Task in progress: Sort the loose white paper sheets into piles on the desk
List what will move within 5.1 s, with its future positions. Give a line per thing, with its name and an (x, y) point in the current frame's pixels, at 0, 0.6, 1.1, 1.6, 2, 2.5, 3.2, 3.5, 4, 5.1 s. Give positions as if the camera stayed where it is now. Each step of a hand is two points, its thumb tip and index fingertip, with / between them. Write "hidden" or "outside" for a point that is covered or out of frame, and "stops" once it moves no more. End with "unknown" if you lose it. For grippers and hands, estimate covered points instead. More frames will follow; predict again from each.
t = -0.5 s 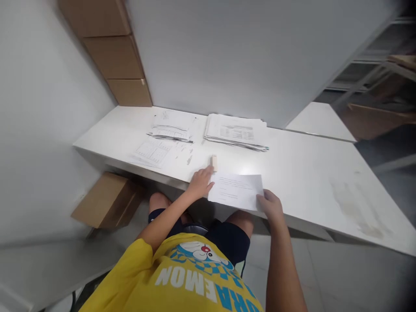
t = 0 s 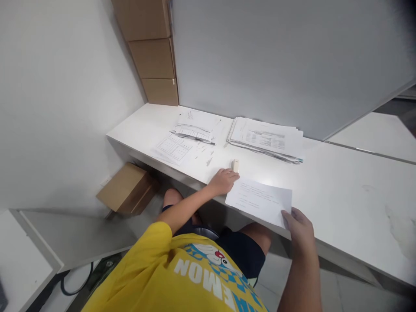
white sheet with lines of text: (259, 200) (293, 140) (278, 136) (265, 132) stops
white sheet with printed grids: (173, 149) (173, 149) (173, 149) (173, 149) (180, 149) (184, 152) (215, 181) (218, 191) (229, 201) (277, 192)
left hand: (232, 180)/(239, 178) (232, 176)/(237, 157) (232, 177)/(234, 160) (195, 163)/(190, 155) (185, 162)/(187, 157) (185, 163)/(187, 160) (204, 190)/(202, 192) (212, 202)/(208, 205) (196, 195)/(195, 190) (243, 189)/(243, 183)
right hand: (281, 209)/(281, 207) (321, 165)/(322, 162) unknown

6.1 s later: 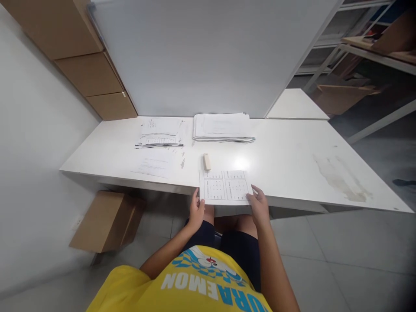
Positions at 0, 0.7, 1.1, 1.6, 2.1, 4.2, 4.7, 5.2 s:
white sheet with printed grids: (225, 187) (232, 184) (231, 181) (230, 183) (249, 176) (214, 129) stops
small cream stapler: (207, 162) (205, 160) (205, 161) (204, 161) (206, 162) (198, 168) stops
left hand: (203, 198)/(197, 188) (209, 176)/(217, 167) (206, 176)/(214, 170) (204, 177)/(213, 174) (207, 179)/(215, 178) (211, 184)/(215, 181) stops
right hand: (246, 193)/(250, 186) (251, 189)/(252, 182) (251, 188)/(251, 183) (248, 189)/(250, 185) (266, 189)/(269, 186) (243, 160)/(240, 158) stops

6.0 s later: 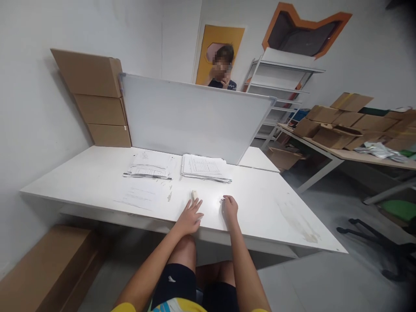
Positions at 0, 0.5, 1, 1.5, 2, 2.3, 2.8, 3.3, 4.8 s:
white sheet with faint text: (140, 196) (142, 196) (154, 203) (156, 208) (157, 207) (157, 207) (159, 206) (180, 227) (202, 230)
left hand: (201, 220)/(206, 218) (153, 221)/(158, 211) (162, 222)/(166, 218) (169, 224)/(172, 222) (169, 225)/(172, 221) (168, 225)/(172, 222) (170, 221)/(176, 221) (186, 251)/(192, 250) (182, 227)/(175, 241)

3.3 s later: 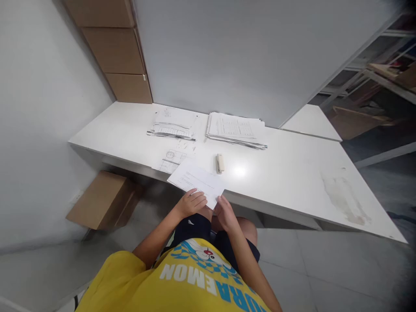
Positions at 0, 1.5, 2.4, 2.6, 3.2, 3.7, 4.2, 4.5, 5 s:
white sheet with faint text: (197, 183) (221, 188) (228, 186) (233, 184) (246, 176) (248, 188) (246, 178) (242, 182) (243, 185)
left hand: (202, 203)/(207, 203) (200, 184)/(192, 193) (206, 188)/(200, 197) (208, 186)/(205, 194) (222, 160)/(223, 152) (220, 156)/(226, 151) (217, 160)/(226, 152) (220, 160)/(227, 152) (222, 159)/(228, 155)

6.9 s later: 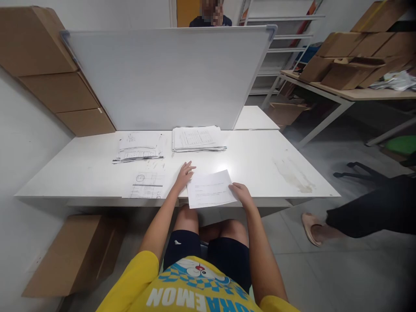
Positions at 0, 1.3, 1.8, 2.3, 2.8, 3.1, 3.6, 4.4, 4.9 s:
white sheet with faint text: (211, 189) (191, 122) (193, 137) stops
white sheet with circle diagram and dark stripe: (148, 185) (148, 185) (148, 185) (148, 185) (148, 185) (138, 188) (143, 189) (191, 184) (200, 183)
left hand: (192, 173)/(197, 168) (197, 180)/(195, 167) (193, 180)/(193, 168) (194, 176)/(191, 165) (186, 176)/(187, 169) (157, 190)/(147, 183) (154, 194)/(149, 188) (182, 191)/(181, 188) (174, 189)/(173, 178)
right hand: (230, 186)/(235, 191) (206, 130)/(206, 135) (209, 143)/(211, 139) unknown

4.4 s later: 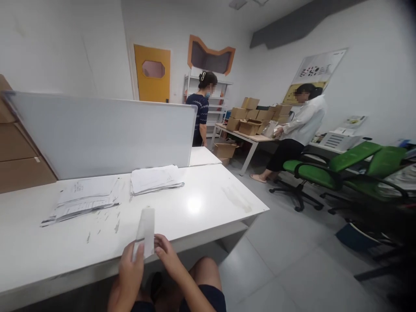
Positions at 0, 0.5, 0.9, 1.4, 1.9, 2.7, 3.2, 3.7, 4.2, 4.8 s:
white sheet with circle diagram and dark stripe: (145, 232) (156, 228) (177, 232) (198, 245) (188, 243) (204, 256) (204, 262) (187, 252) (184, 264) (186, 258)
white sheet with handwriting: (86, 190) (86, 190) (86, 190) (86, 190) (75, 201) (89, 194) (92, 196) (106, 228) (160, 236) (162, 241)
left hand: (141, 245)/(141, 241) (132, 245)/(132, 231) (108, 230)/(97, 227) (105, 222)/(100, 211) (108, 211)/(103, 202) (106, 200)/(100, 196) (113, 201)/(112, 195) (120, 235)/(123, 215) (175, 268)/(179, 245) (180, 257)/(186, 248)
right hand: (157, 246)/(152, 236) (164, 238)/(163, 236) (187, 245)/(190, 237) (210, 256)/(214, 248) (202, 250)/(205, 249) (221, 267)/(223, 260) (216, 273)/(218, 264) (199, 262)/(200, 252) (180, 256)/(177, 247) (184, 254)/(182, 245)

